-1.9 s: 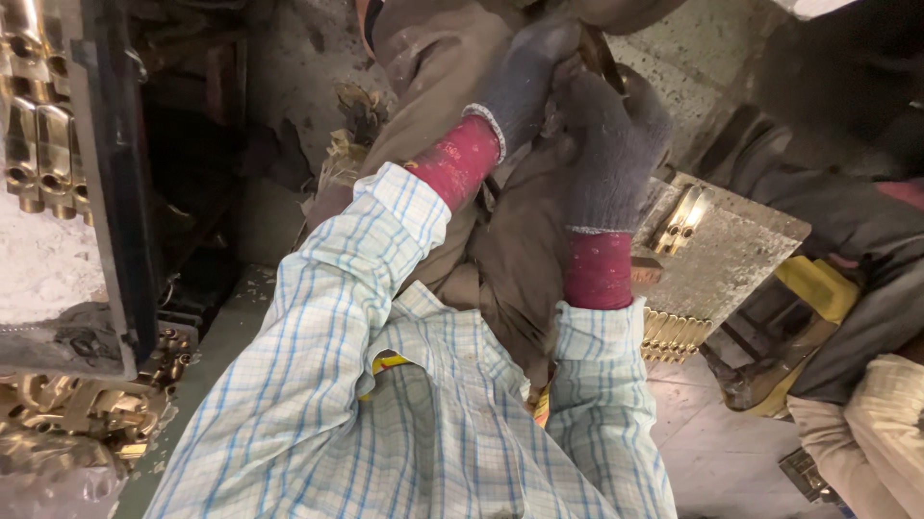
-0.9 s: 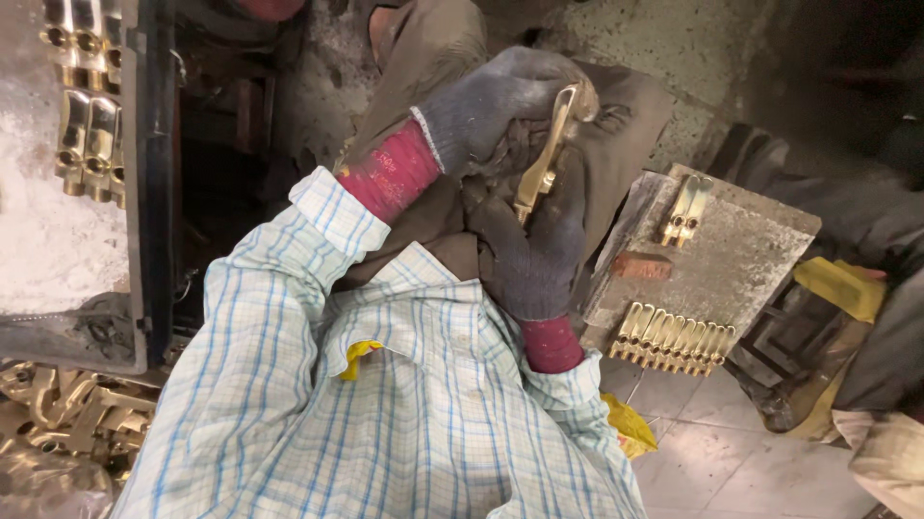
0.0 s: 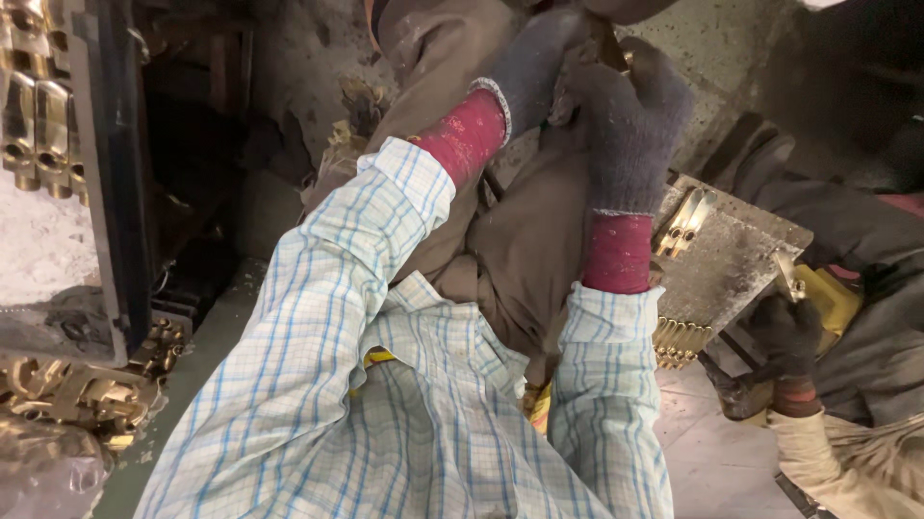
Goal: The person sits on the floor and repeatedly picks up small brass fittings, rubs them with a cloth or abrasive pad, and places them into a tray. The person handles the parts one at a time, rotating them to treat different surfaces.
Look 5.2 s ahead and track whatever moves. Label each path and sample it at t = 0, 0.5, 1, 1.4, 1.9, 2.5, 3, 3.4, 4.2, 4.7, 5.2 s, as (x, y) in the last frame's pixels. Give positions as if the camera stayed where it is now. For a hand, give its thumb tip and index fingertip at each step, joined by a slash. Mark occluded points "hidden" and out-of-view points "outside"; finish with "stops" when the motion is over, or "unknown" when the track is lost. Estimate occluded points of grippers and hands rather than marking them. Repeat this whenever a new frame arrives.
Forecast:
brass faucet fitting: (615, 52) (559, 159) (585, 148) (602, 56) (561, 142) (576, 165) (587, 65) (591, 59) (595, 52) (594, 55) (580, 121)
dark dirty rag: (566, 89) (522, 155) (547, 136) (558, 83) (515, 146) (540, 146) (552, 75) (553, 61) (554, 56) (555, 66) (535, 125)
left hand: (577, 35)/(590, 48) (584, 110)/(595, 125) (594, 87)/(611, 101) (573, 18)/(582, 42) (573, 82)/(592, 91) (583, 88)/(604, 96) (564, 30)/(582, 29) (564, 12)/(581, 16) (565, 11)/(579, 24) (559, 16)/(578, 19) (569, 74)/(596, 65)
right hand: (591, 73)/(596, 50) (494, 213)/(551, 166) (545, 196)/(583, 155) (578, 102)/(584, 104) (573, 183)/(555, 161) (547, 215)/(545, 178) (607, 86)/(570, 73) (613, 75)/(584, 56) (584, 70)/(593, 33) (559, 86)/(581, 61) (564, 157)/(558, 128)

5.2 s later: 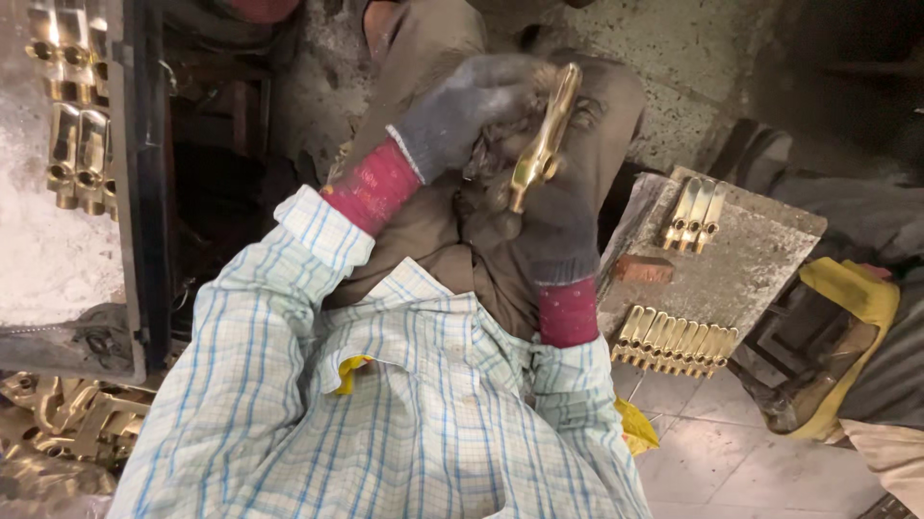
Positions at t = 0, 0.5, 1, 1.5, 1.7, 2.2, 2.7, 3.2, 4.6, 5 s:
brass faucet fitting: (546, 137) (557, 58) (536, 189) (533, 183) (534, 185) (538, 200) (546, 205) (485, 188) outside outside
dark dirty rag: (504, 144) (523, 82) (490, 174) (488, 177) (499, 166) (502, 172) (498, 184) (445, 243) hidden hidden
left hand: (529, 94)/(556, 84) (516, 33)/(536, 29) (508, 102)/(540, 102) (551, 125)/(566, 118) (554, 139)/(575, 126) (543, 135)/(571, 116) (537, 156)/(558, 141) (475, 217)/(492, 207) outside outside
right hand: (534, 172)/(527, 146) (554, 75)/(537, 67) (504, 232)/(503, 219) (486, 262)/(488, 250) (486, 262)/(490, 260) (490, 254)/(498, 241) (499, 246)/(500, 229) (455, 253)/(448, 247) (379, 240)/(379, 228) (383, 237)/(376, 222)

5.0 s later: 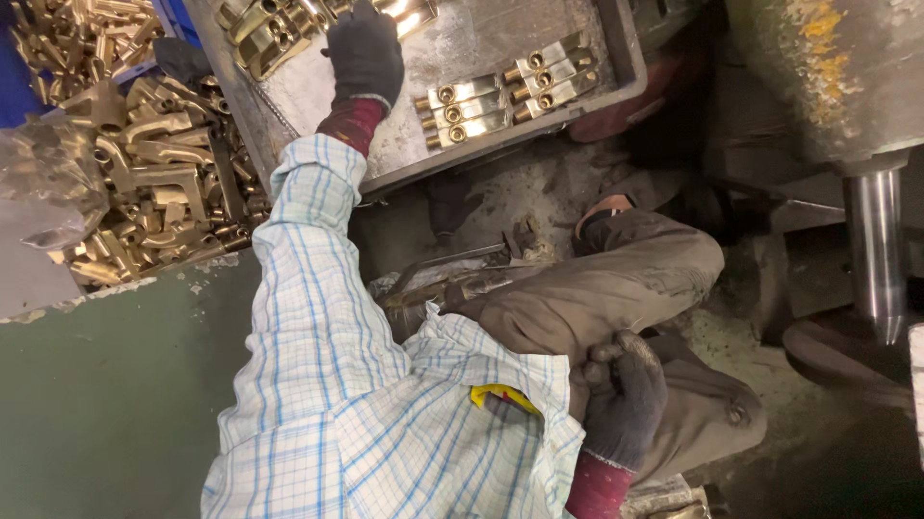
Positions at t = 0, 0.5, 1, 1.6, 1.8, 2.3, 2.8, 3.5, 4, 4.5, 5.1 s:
brass faucet fitting: hidden (478, 72) (740, 335) (778, 432) (758, 433) (725, 428) (743, 442) (720, 441) (722, 444) (734, 446) (761, 382)
dark dirty rag: hidden (441, 131) (664, 347) (703, 414) (708, 409) (699, 404) hidden hidden hidden hidden hidden
left hand: (390, 30)/(384, 34) (451, 90)/(459, 90) (713, 325)/(728, 333) (749, 416)/(749, 420) (766, 402)/(770, 406) (754, 417)/(759, 420) (747, 433)/(761, 435) (724, 471)/(781, 453) (735, 477)/(782, 455) (735, 468)/(776, 448) (763, 410)/(794, 388)
right hand: (603, 359)/(610, 347) (599, 346)/(617, 332) (712, 414)/(739, 393) (706, 431)/(722, 427) (701, 443)/(716, 415) (683, 437)/(677, 406) (694, 420)/(716, 411) (670, 403)/(688, 390) (667, 394)/(690, 380) (671, 389)/(693, 372) (687, 357)/(705, 346)

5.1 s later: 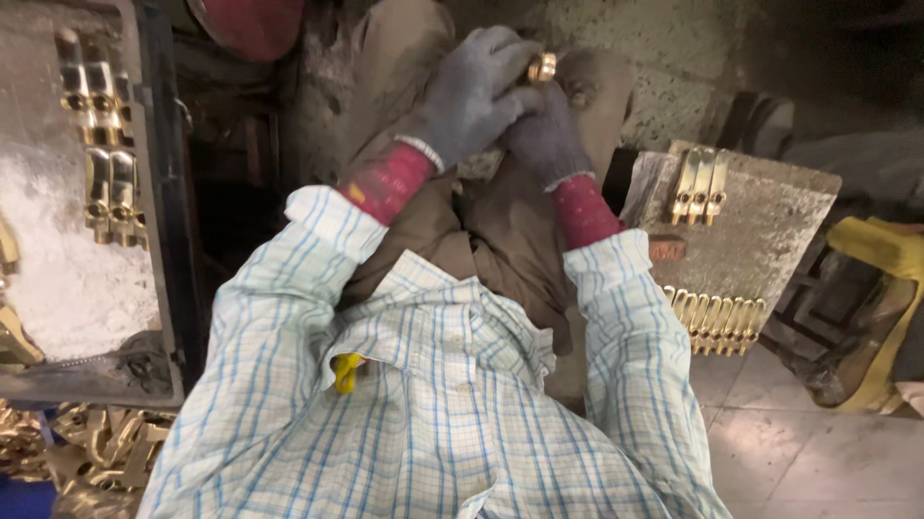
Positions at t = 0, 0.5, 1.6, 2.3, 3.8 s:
brass faucet fitting: (540, 69) (529, 17) (518, 5) (518, 11) (535, 111)
left hand: (538, 103)/(537, 51) (525, 35)/(517, 13) (516, 20)/(501, 28) (512, 19)/(502, 17) (539, 130)/(523, 88)
right hand: (496, 119)/(497, 92) (490, 78)/(486, 65) (467, 80)/(482, 43) (470, 75)/(475, 50) (498, 116)/(503, 93)

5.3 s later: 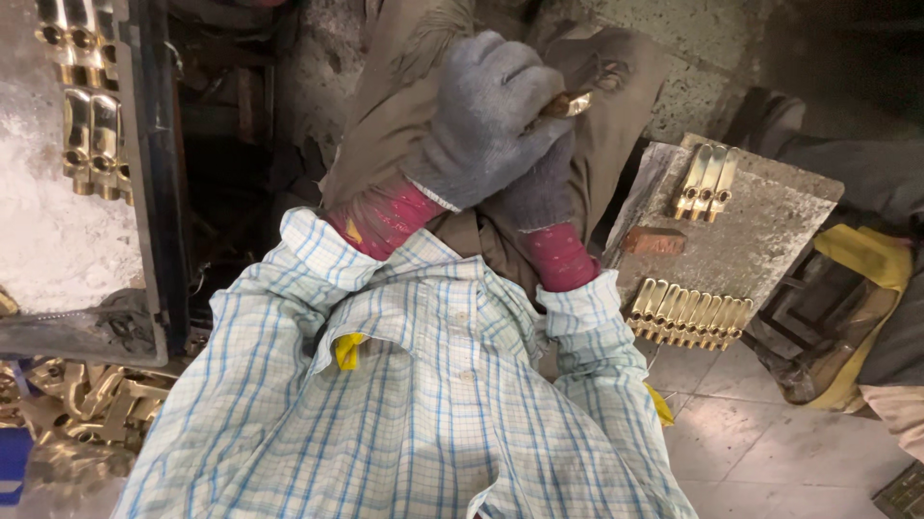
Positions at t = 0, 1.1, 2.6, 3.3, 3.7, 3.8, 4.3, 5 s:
brass faucet fitting: (570, 105) outside outside outside (561, 5) (555, 9) (559, 119) (543, 170)
left hand: (564, 119)/(555, 87) (555, 10)/(535, 17) (555, 15)/(550, 14) (559, 17)/(538, 16) (555, 26)/(536, 30) (555, 25)/(539, 29) (553, 144)/(560, 87) (564, 182)/(555, 138)
right hand: (545, 122)/(501, 98) (490, 74)/(493, 52) (491, 72)/(501, 47) (512, 56)/(515, 40) (509, 88)/(511, 63) (508, 88)/(509, 66) (523, 133)/(525, 86) (527, 154)/(516, 124)

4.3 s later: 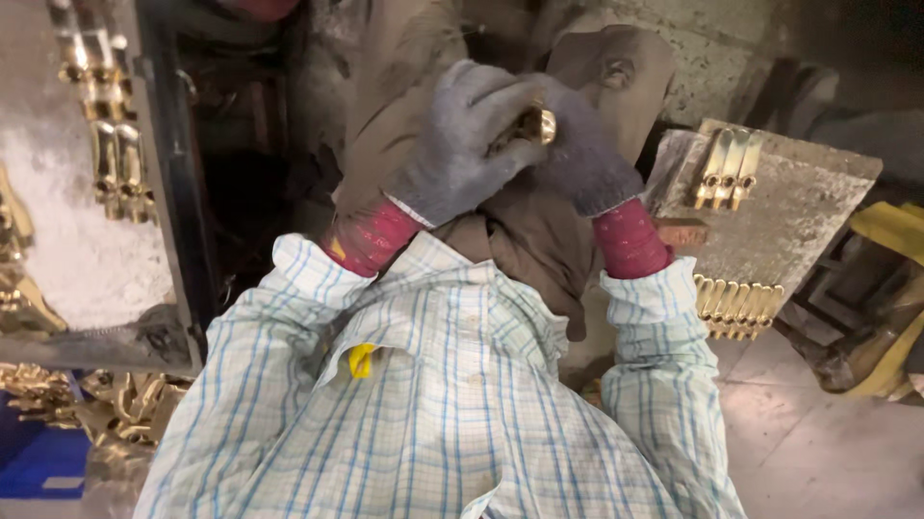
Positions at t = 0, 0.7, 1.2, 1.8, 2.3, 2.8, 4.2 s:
brass faucet fitting: (537, 125) (523, 179) (523, 176) (530, 135) (533, 38) (522, 1) outside
dark dirty rag: hidden hidden hidden (490, 176) (490, 88) (511, 75) hidden
left hand: (532, 152)/(530, 95) (543, 190)/(527, 147) (546, 189)/(524, 147) (520, 126)/(532, 101) (505, 39)/(520, 9) (503, 15)/(519, 4) outside
right hand: (504, 142)/(502, 95) (507, 163)/(494, 134) (499, 168)/(484, 124) (504, 189)/(497, 142) (505, 79)/(522, 65) (508, 17)/(505, 32) outside

